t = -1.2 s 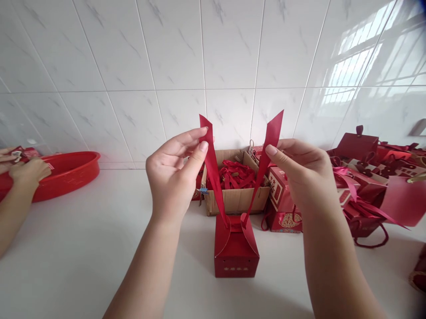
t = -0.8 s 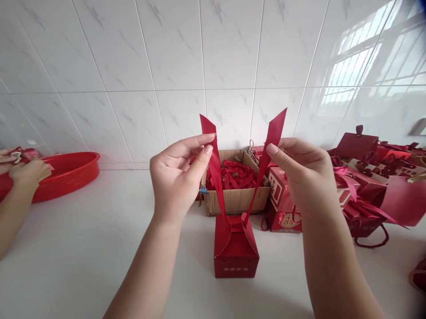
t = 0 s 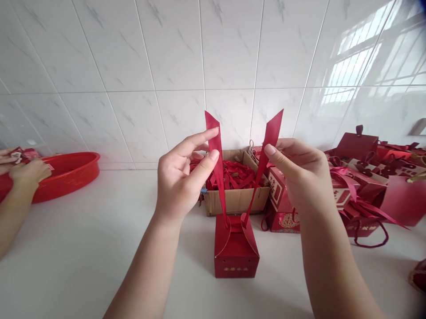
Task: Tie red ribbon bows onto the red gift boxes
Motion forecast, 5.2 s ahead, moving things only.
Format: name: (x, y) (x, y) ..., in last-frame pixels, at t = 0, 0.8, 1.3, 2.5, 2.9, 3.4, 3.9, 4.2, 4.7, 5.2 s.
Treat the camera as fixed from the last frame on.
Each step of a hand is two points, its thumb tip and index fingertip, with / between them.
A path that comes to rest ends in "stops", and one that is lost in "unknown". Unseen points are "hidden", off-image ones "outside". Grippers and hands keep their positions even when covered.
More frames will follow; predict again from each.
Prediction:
red satin ribbon: (219, 177) (220, 178) (220, 178) (234, 161) (235, 163) (236, 166) (234, 172) (231, 186) (231, 185) (233, 176)
left hand: (218, 153)/(218, 132) (219, 152)/(221, 132) (221, 155)/(220, 132) (237, 164)/(224, 142) (236, 165)/(224, 143) (238, 167)/(227, 146) (232, 171)/(236, 177) (231, 176)/(233, 175) (235, 170)/(234, 179) (226, 161)/(222, 175)
right hand: (266, 149)/(268, 150) (266, 149)/(268, 151) (267, 149)/(269, 150) (242, 165)/(240, 172) (241, 166)/(237, 161) (243, 166)/(238, 167) (244, 173)/(238, 170) (245, 187)/(233, 192) (245, 184)/(231, 186) (252, 180)/(245, 182)

